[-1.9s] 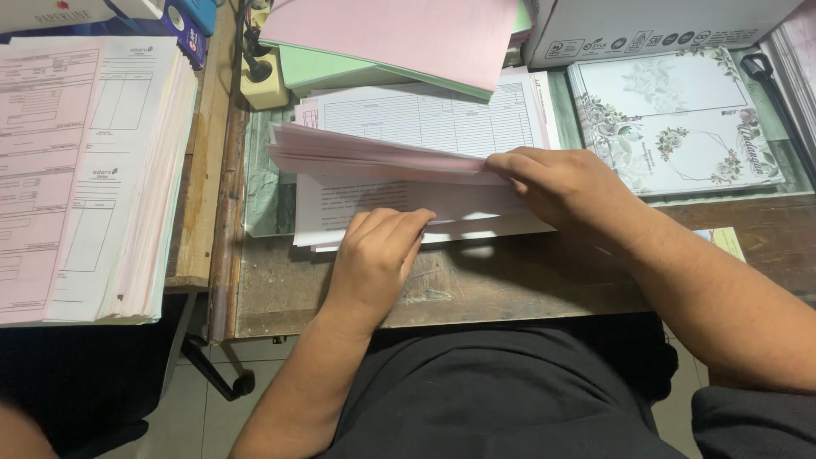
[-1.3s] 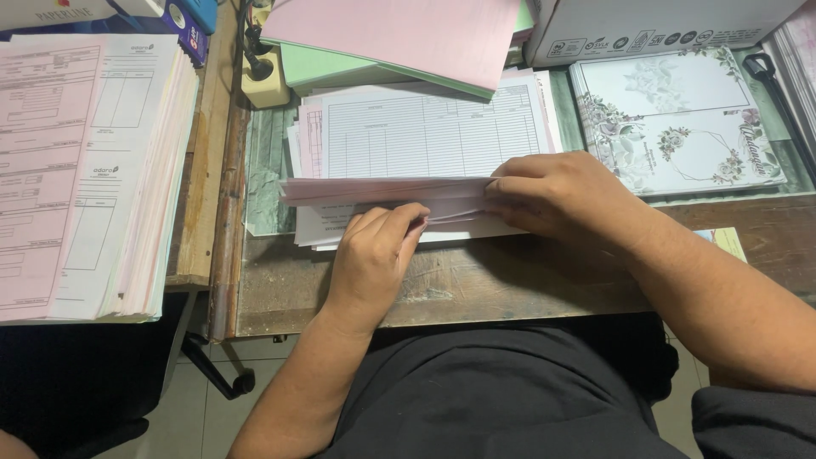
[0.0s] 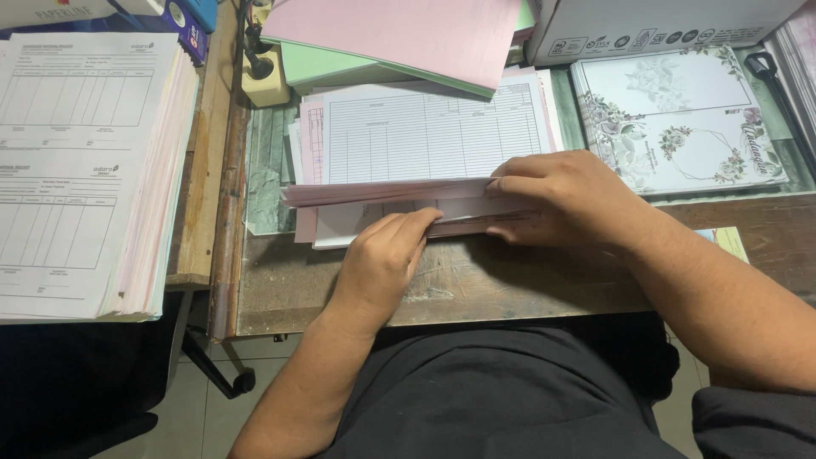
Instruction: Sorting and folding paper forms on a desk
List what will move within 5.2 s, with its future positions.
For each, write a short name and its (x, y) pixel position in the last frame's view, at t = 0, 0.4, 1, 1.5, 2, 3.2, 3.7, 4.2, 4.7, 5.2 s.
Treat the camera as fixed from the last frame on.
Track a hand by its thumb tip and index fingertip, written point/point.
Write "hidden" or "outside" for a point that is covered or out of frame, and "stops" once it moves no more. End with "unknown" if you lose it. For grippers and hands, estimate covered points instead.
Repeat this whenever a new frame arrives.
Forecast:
left hand: (422, 233)/(435, 212) (449, 245)/(449, 229) (430, 245)/(443, 227) (433, 233)/(432, 229) (438, 240)/(446, 217) (418, 233)/(430, 213) (434, 241)/(443, 223) (424, 231)/(433, 212) stops
right hand: (495, 223)/(498, 201) (510, 186)/(507, 184) (510, 191)/(508, 199) (502, 201)/(499, 200) (515, 181)/(512, 189) (507, 195)/(508, 195) (513, 184)/(510, 199) (509, 202)/(508, 205) (500, 209)/(500, 206) (498, 212)/(500, 207)

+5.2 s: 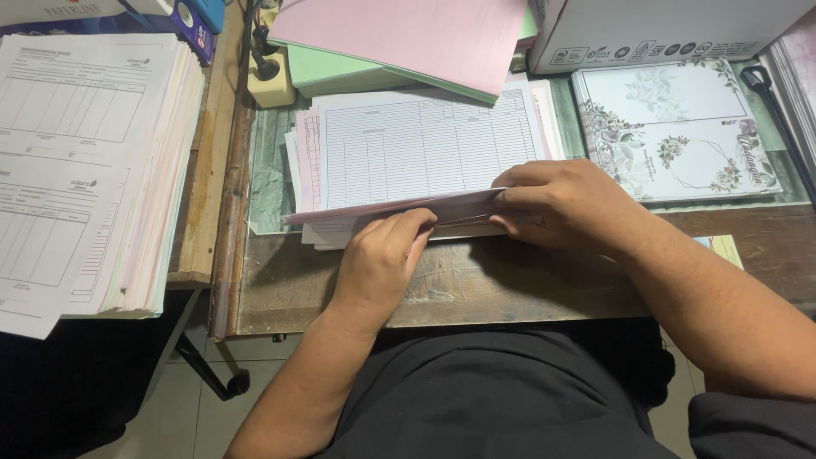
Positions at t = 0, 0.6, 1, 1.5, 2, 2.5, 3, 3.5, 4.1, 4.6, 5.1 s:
bundle of white and pink forms: (423, 156) (417, 149) (418, 145) (418, 142) (418, 145) (422, 149) (420, 147) (421, 147) (419, 137) (412, 256) (446, 278)
left hand: (428, 231)/(432, 217) (423, 233)/(428, 219) (414, 217)/(407, 235) (433, 245)/(438, 228) (425, 236)/(433, 216) (428, 236)/(435, 226) (432, 231)/(435, 219) (433, 234)/(435, 220) (402, 240)/(392, 236) (221, 240)/(341, 218) (327, 270)/(322, 239)
right hand: (500, 216)/(501, 211) (503, 206)/(504, 200) (507, 192)/(501, 189) (516, 181)/(508, 187) (516, 196)/(509, 195) (499, 209)/(502, 208) (495, 206)/(507, 205) (503, 221)/(503, 206) (523, 171)/(507, 176) (548, 305)/(519, 295) (601, 234)/(637, 185)

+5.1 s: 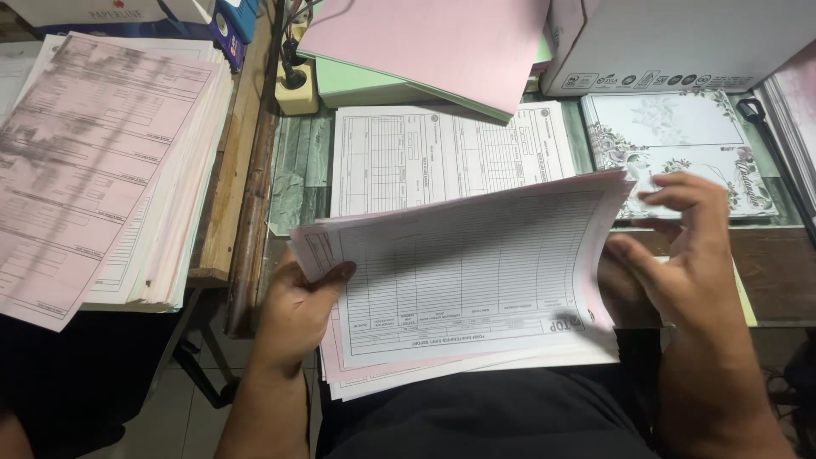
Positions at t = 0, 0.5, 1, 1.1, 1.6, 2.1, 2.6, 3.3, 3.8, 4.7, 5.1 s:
bundle of white and pink forms: (465, 280) (522, 221) (542, 228) (553, 221) (540, 206) (526, 190) (493, 107) (528, 144) (556, 164) (600, 152) (546, 247)
left hand: (350, 268)/(345, 239) (355, 268)/(326, 230) (382, 257)/(317, 205) (379, 240)/(359, 211) (368, 244)/(355, 232) (385, 235)/(338, 200) (366, 300)/(342, 170) (417, 223)/(404, 205) (432, 226)/(404, 202) (398, 231)/(383, 227) (354, 261)/(342, 255)
right hand: (614, 243)/(647, 198) (667, 257)/(743, 198) (667, 257)/(717, 222) (652, 246)/(717, 197) (660, 247)/(728, 216) (655, 240)/(711, 214) (604, 228)/(633, 174) (595, 253)/(616, 223) (607, 244)/(670, 196) (663, 214)/(709, 156) (655, 255)/(653, 213)

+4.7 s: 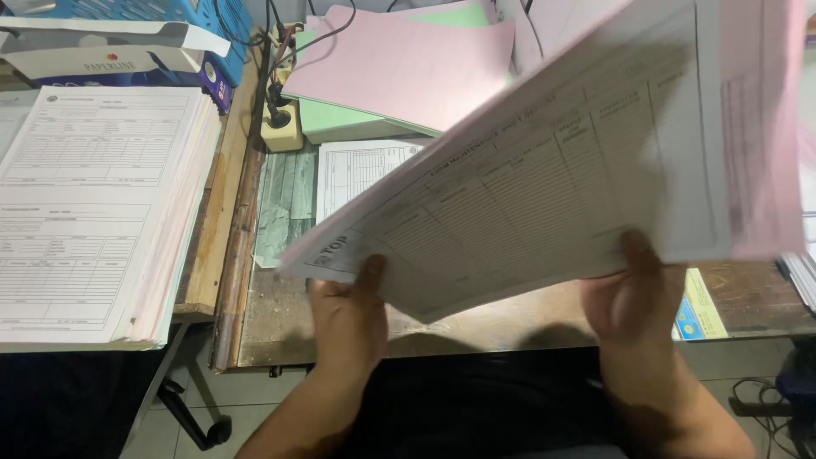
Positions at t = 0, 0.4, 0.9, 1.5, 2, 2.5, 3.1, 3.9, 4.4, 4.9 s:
bundle of white and pink forms: (561, 179) (516, 270) (499, 249) (495, 261) (479, 229) (483, 209) (511, 250) (486, 237) (488, 231) (486, 219)
left hand: (380, 259)/(365, 256) (335, 293)/(323, 288) (358, 272)/(351, 271) (342, 277)/(343, 270) (337, 263)/(348, 257) (349, 277)/(307, 252) (365, 302)/(327, 272) (362, 276)/(349, 255) (365, 271)/(348, 250) (355, 269)/(343, 248)
right hand: (622, 234)/(658, 179) (620, 272)/(615, 232) (629, 255)/(640, 234) (637, 264)/(638, 227) (589, 249)/(578, 232) (582, 241)/(567, 247) (636, 275)/(683, 257) (603, 262)/(625, 241) (590, 261)/(607, 223) (596, 254)/(620, 213)

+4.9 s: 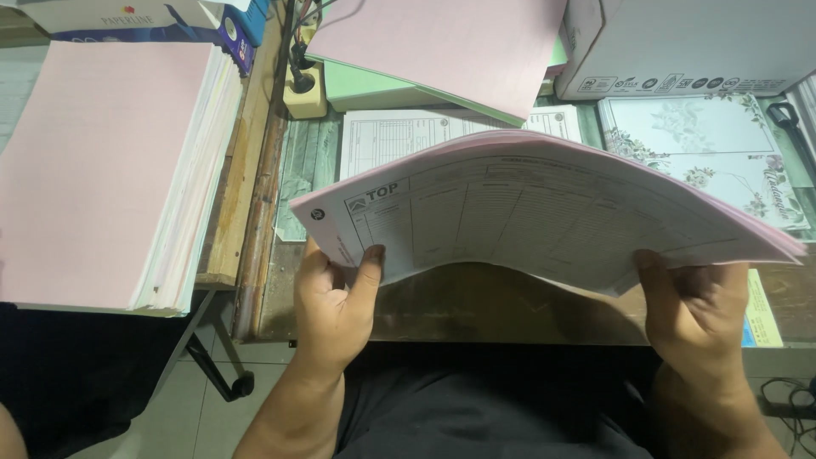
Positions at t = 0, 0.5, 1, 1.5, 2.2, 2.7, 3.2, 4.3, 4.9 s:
bundle of white and pink forms: (523, 207) (507, 219) (489, 232) (459, 196) (620, 268) (598, 314) (596, 330) (545, 223) (523, 86)
left hand: (375, 253)/(364, 229) (373, 251)/(347, 225) (329, 261)/(311, 281) (389, 255)/(392, 262) (535, 357)/(565, 319) (628, 385)/(638, 362) (506, 311)/(436, 209) (379, 258)/(371, 244) (370, 96)/(348, 78)
right hand: (644, 253)/(679, 209) (625, 263)/(631, 246) (619, 248)/(610, 197) (575, 257)/(566, 220) (686, 342)/(648, 301) (722, 364)/(724, 321) (710, 357)/(689, 340) (662, 257)/(697, 225) (663, 64)/(662, 18)

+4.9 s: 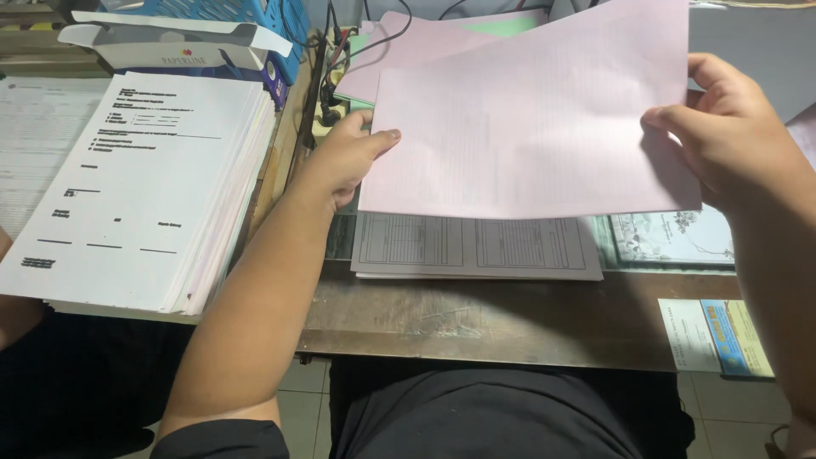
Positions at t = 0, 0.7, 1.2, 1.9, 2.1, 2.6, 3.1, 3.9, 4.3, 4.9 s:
bundle of white and pink forms: (529, 128) (483, 67) (460, 63) (457, 70) (457, 72) stops
stack of white two-table forms: (476, 242) (476, 242) (476, 242) (476, 242) (476, 242) (476, 242) (476, 242) (476, 242) (472, 202) (480, 199)
left hand: (397, 131)/(377, 116) (357, 102)/(351, 69) (352, 94)/(345, 65) (354, 94)/(345, 69) (357, 94)/(346, 70) (364, 98)/(352, 72) (388, 97)/(390, 96) (464, 268)/(482, 256) (470, 268)/(472, 252) (461, 260)/(471, 244)
right hand: (649, 114)/(648, 77) (595, 45)/(601, 34) unknown

